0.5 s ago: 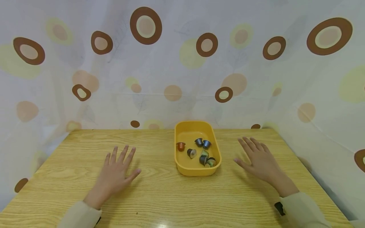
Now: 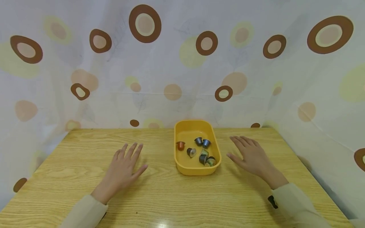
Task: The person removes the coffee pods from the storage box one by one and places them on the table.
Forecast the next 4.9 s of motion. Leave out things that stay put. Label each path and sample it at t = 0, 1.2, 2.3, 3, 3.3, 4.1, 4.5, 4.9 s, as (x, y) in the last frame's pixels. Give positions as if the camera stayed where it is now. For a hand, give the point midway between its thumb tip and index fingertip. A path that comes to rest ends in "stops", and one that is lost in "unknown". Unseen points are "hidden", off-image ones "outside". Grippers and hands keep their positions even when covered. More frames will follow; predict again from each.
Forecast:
yellow plastic storage box: (197, 147) (197, 147) (197, 147) (196, 147) (195, 148) (190, 153) (187, 156) (185, 158)
light green coffee pod: (205, 153) (205, 153) (205, 153) (204, 153) (203, 154) (198, 159) (195, 162) (193, 163)
blue coffee pod: (206, 143) (206, 143) (206, 143) (205, 144) (204, 145) (200, 149) (197, 151) (195, 153)
dark gray-blue coffee pod: (198, 141) (198, 141) (198, 141) (197, 142) (196, 143) (192, 146) (189, 149) (187, 150)
left hand: (150, 153) (166, 144) (183, 146) (181, 147) (180, 148) (174, 153) (171, 156) (169, 158)
right hand: (232, 145) (220, 138) (215, 138) (214, 138) (213, 139) (209, 143) (206, 145) (204, 146)

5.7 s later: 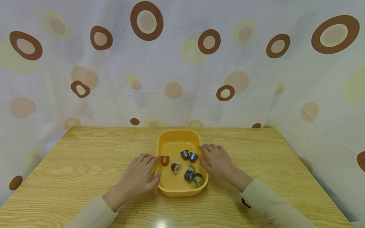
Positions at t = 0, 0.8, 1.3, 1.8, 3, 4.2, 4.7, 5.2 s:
left hand: (165, 163) (164, 166) (165, 160) (165, 154) (164, 152) unknown
right hand: (203, 151) (201, 154) (201, 150) (196, 149) (190, 165) stops

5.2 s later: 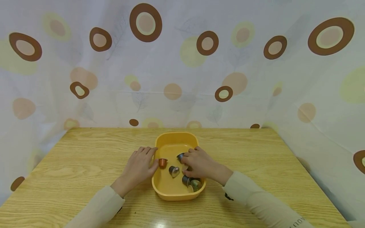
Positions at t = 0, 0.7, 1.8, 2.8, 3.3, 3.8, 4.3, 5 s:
light green coffee pod: (188, 168) (187, 163) (202, 148) (215, 151) stops
right hand: (188, 166) (188, 160) (203, 148) (215, 151) (216, 151) (216, 151) (215, 149) (208, 145)

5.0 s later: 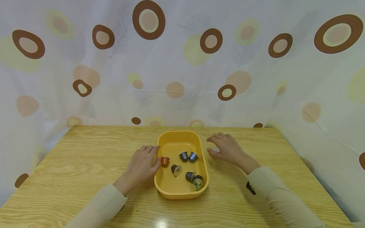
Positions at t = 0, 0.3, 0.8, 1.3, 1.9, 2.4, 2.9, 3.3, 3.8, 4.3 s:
right hand: (211, 144) (205, 144) (197, 148) (194, 151) (195, 153) stops

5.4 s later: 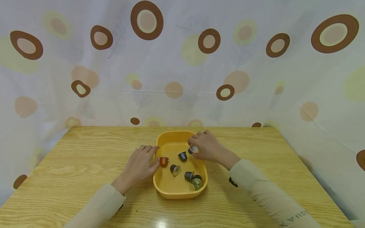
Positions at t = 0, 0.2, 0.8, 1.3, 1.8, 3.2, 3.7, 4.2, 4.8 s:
blue coffee pod: (193, 149) (195, 148) (204, 144) (214, 146) (223, 148) (228, 151) stops
right hand: (194, 149) (196, 147) (204, 143) (213, 145) (222, 146) (227, 150) (227, 150) (225, 147) (216, 146)

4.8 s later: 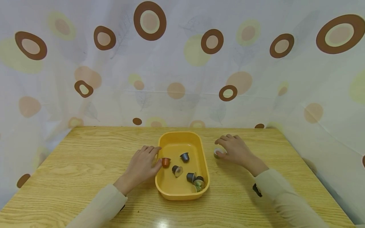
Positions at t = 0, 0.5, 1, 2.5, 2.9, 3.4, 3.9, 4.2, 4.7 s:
right hand: (218, 147) (210, 146) (201, 146) (187, 153) stops

